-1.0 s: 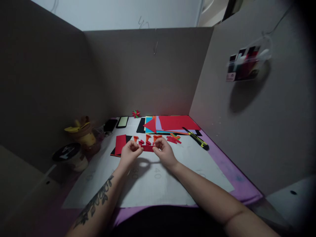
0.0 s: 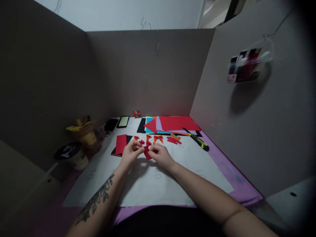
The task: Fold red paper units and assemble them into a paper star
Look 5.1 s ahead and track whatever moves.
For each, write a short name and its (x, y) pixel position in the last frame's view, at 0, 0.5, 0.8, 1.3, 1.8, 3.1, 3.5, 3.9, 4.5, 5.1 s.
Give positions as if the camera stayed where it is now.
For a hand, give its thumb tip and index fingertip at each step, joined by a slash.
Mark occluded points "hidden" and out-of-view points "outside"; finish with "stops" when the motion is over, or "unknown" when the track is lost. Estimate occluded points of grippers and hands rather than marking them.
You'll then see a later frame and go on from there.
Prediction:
small red paper piece: (147, 153) (147, 152) (147, 151) (147, 149) (148, 148) (148, 152) (148, 152) (149, 149) (151, 146) (149, 149)
left hand: (145, 148)/(141, 145) (148, 151)/(142, 145) (147, 152)/(142, 146) (149, 155)/(145, 147) (151, 155)/(147, 146) (135, 142)/(134, 137) (146, 147)/(145, 150) (148, 151)/(146, 155) (149, 151)/(148, 150) (150, 150)/(146, 140)
right hand: (150, 152)/(151, 155) (151, 152)/(151, 155) (150, 152)/(151, 154) (151, 150)/(152, 152) (151, 148)/(152, 151) (151, 151)/(153, 154) (151, 151)/(152, 154) (152, 148)/(154, 151) (155, 146)/(156, 150) (149, 155)/(147, 155)

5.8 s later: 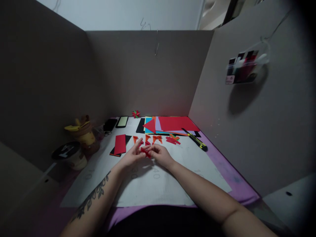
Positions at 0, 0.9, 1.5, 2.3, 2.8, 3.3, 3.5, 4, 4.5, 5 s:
small red paper piece: (145, 152) (151, 162) (152, 159) stops
left hand: (147, 154)/(143, 138) (150, 159)/(152, 148) (149, 170)/(155, 167) (149, 171)/(155, 169) (152, 171)/(157, 168) (151, 171)/(156, 169) (151, 171)/(156, 168) (152, 175)/(158, 171) (151, 176)/(156, 171) (148, 168)/(153, 165)
right hand: (149, 152)/(149, 152) (156, 165)/(155, 167) (157, 160)/(156, 162) (156, 158)/(156, 160) (156, 157)/(157, 159) (156, 157)/(157, 159) (157, 158)/(157, 158) (157, 159)/(157, 155) (160, 163)/(154, 163) (158, 165)/(155, 167)

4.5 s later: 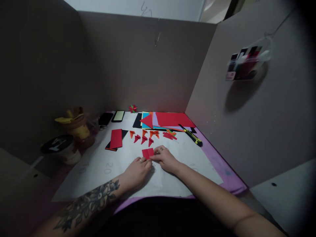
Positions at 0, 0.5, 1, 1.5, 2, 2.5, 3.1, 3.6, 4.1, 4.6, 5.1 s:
small red paper piece: (148, 153) (150, 154) (149, 154) (150, 153) (150, 152) (149, 154) (149, 154) (148, 153) (149, 153) (148, 150) (151, 147)
left hand: (147, 170)/(152, 165) (145, 162)/(150, 159) (148, 159)/(149, 161) (148, 154)/(146, 158) (148, 154)/(146, 157) (147, 155)/(144, 156) (143, 155)/(143, 154) (142, 155)/(143, 154) (143, 155)/(144, 154) (145, 156)/(144, 154) (144, 158)/(143, 154)
right hand: (156, 158)/(150, 158) (155, 160)/(151, 161) (157, 160)/(150, 161) (157, 161)/(150, 163) (157, 161)/(149, 162) (156, 161)/(150, 163) (155, 161)/(149, 162) (151, 165)/(147, 161) (157, 159)/(152, 156) (155, 154)/(150, 152) (159, 150)/(152, 147)

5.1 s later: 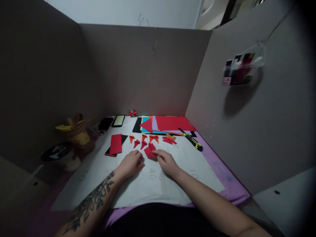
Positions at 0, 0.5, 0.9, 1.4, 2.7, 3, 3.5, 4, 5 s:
small red paper piece: (151, 153) (150, 152) (149, 153) (148, 153) (146, 154) (146, 155) (147, 158) (147, 157) (148, 155)
left hand: (143, 164)/(143, 160) (145, 160)/(145, 157) (145, 160)/(145, 157) (145, 156)/(146, 156) (142, 154)/(143, 152) (141, 150)/(141, 150) (141, 150)/(140, 155) (141, 154)/(142, 157) (145, 157)/(147, 156)
right hand: (158, 156)/(151, 153) (158, 158)/(151, 153) (157, 158)/(150, 153) (155, 163)/(149, 150) (147, 155)/(143, 151) (149, 157)/(143, 154) (148, 159)/(142, 156) (145, 160)/(142, 155) (148, 152)/(147, 153)

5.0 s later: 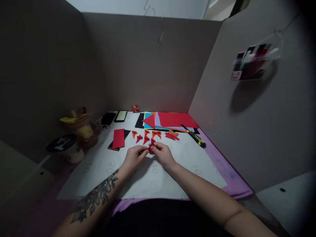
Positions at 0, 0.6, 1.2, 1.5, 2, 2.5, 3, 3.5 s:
left hand: (148, 151)/(150, 151) (147, 153)/(148, 156) (146, 152)/(147, 155) (145, 151)/(145, 154) (145, 147)/(143, 151) (144, 147)/(145, 145) (145, 149)/(147, 143) (146, 149)/(146, 148)
right hand: (151, 147)/(149, 148) (151, 148)/(153, 151) (150, 149)/(153, 153) (150, 151)/(154, 153) (150, 150)/(153, 155) (151, 148)/(154, 154) stops

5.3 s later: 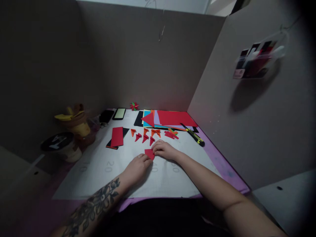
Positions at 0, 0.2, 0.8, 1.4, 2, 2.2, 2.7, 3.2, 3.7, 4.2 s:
right hand: (153, 154)/(153, 155) (153, 153)/(153, 154) (151, 151)/(152, 152) (151, 149)/(152, 151) (151, 149)/(152, 151) (151, 149)/(152, 151) (151, 149)/(152, 151) (151, 149)/(152, 150) (151, 149)/(152, 150) (154, 146)/(154, 145)

